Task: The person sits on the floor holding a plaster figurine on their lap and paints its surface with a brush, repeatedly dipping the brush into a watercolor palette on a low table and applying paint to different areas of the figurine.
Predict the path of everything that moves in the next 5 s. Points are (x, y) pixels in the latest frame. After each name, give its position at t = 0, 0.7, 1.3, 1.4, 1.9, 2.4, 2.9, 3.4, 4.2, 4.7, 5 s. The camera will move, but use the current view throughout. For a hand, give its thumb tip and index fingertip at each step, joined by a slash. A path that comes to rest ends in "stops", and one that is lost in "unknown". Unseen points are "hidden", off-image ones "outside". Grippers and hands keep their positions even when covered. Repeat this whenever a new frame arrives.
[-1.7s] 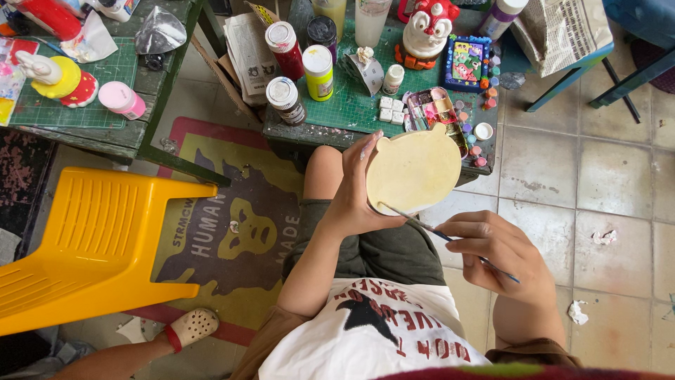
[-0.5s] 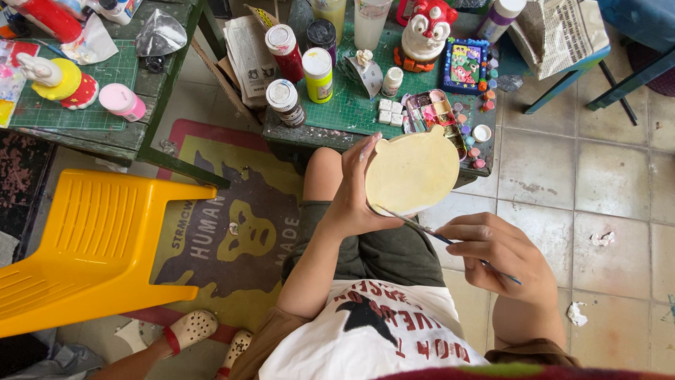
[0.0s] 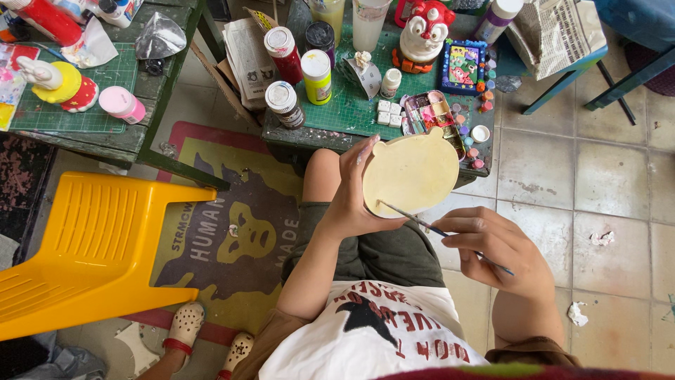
pale yellow plaster figurine: (410, 174) (404, 171) (395, 171) (395, 171) (391, 169) (385, 169) (370, 153) (365, 140) (368, 140) (364, 136) (380, 137)
thin blue paintbrush: (446, 236) (447, 227) (472, 223) (464, 231) (461, 225) (461, 216) (524, 156) (495, 127) (471, 101) (489, 120) (457, 196)
left hand: (408, 218)/(367, 145) (406, 211)/(359, 144) (404, 205)/(349, 154) (404, 204)/(349, 154) (401, 201)/(346, 155) (397, 201)/(339, 155) (385, 180)/(329, 137) (375, 165)/(333, 121) (379, 167)/(335, 121) (378, 162)/(328, 121) (397, 167)/(340, 122)
right hand: (466, 245)/(454, 240) (458, 238)/(450, 234) (486, 230)/(480, 231) (484, 228)/(479, 229) (478, 234)/(469, 226) (478, 227)/(469, 224) (541, 164)/(539, 161) (501, 126)/(499, 127) (457, 101)/(459, 99) (501, 121)/(496, 119) (478, 197)/(473, 198)

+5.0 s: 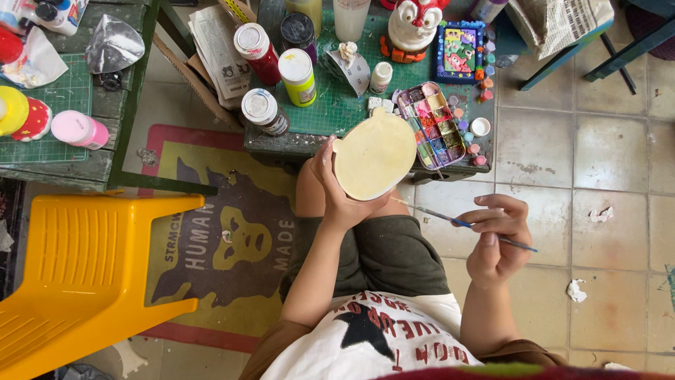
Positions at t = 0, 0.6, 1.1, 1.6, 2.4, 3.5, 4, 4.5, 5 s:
pale yellow plaster figurine: (373, 156) (379, 183) (377, 186) (373, 183) (355, 164) (359, 153) (363, 149) (388, 171) (387, 190)
thin blue paintbrush: (463, 224) (455, 264) (465, 262) (454, 259) (494, 126) (463, 96) (506, 128) (467, 247) (474, 294)
left hand: (394, 186)/(327, 144) (402, 211)/(324, 183) (400, 217)/(323, 189) (396, 214)/(321, 193) (378, 185)/(309, 157) (376, 176)/(322, 143) (381, 177)/(318, 138) (406, 209)/(329, 170) (409, 222)/(327, 200)
right hand: (487, 227)/(481, 226) (464, 266)/(462, 265) (477, 264)/(472, 267) (459, 264)/(458, 266) (498, 131)/(497, 127) (461, 93)/(462, 92) (517, 121)/(509, 123) (491, 244)/(486, 245) (491, 290)/(488, 291)

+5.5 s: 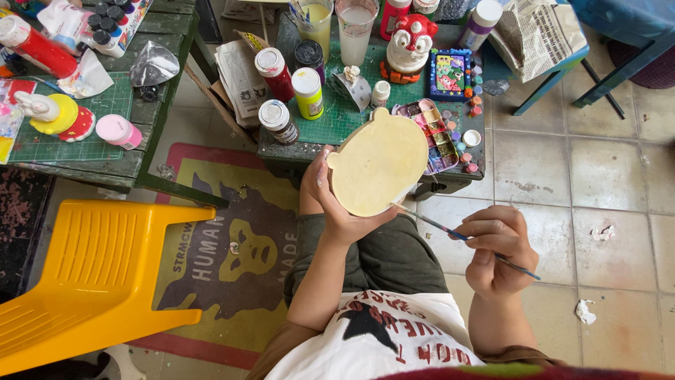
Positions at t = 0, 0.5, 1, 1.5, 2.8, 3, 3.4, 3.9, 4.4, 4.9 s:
pale yellow plaster figurine: (378, 165) (378, 166) (375, 165) (377, 164) (371, 167) (369, 165) (365, 159) (358, 153) stops
thin blue paintbrush: (466, 240) (464, 238) (454, 238) (452, 241) (469, 224) (469, 230) (530, 195) (494, 142) (456, 112) (449, 109)
left hand: (403, 201)/(322, 165) (402, 202)/(323, 167) (399, 196)/(321, 168) (400, 197)/(323, 169) (395, 196)/(318, 170) (394, 195)/(318, 169) (386, 192)/(313, 148) (373, 180)/(320, 140) (373, 179)/(327, 140) (372, 177)/(326, 139)
right hand: (474, 238)/(470, 241) (471, 237)/(471, 238) (463, 235)/(462, 238) (460, 239)/(460, 240) (475, 224)/(474, 229) (469, 226)/(469, 229) (551, 205)/(548, 203) (503, 147)/(501, 145) (451, 113)/(452, 113) (445, 106)/(447, 107)

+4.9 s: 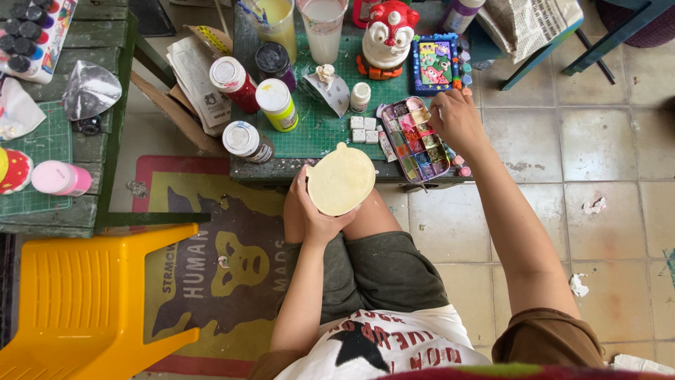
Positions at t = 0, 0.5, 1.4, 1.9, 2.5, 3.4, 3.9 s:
pale yellow plaster figurine: (341, 180) (351, 199) (365, 225) (344, 214) (335, 195) stops
thin blue paintbrush: (437, 113) (460, 218) (449, 282) (504, 181) (449, 116) (451, 114) (444, 111)
left hand: (359, 202)/(302, 168) (373, 224)/(300, 197) (386, 248)/(309, 238) (366, 239)/(294, 209) (350, 220)/(299, 185) stops
right hand: (433, 110)/(435, 111) (488, 215)/(482, 215) (465, 277)/(460, 284) (522, 189)/(518, 184) (441, 117)/(443, 116) (447, 114)/(448, 115) (439, 112)/(439, 112)

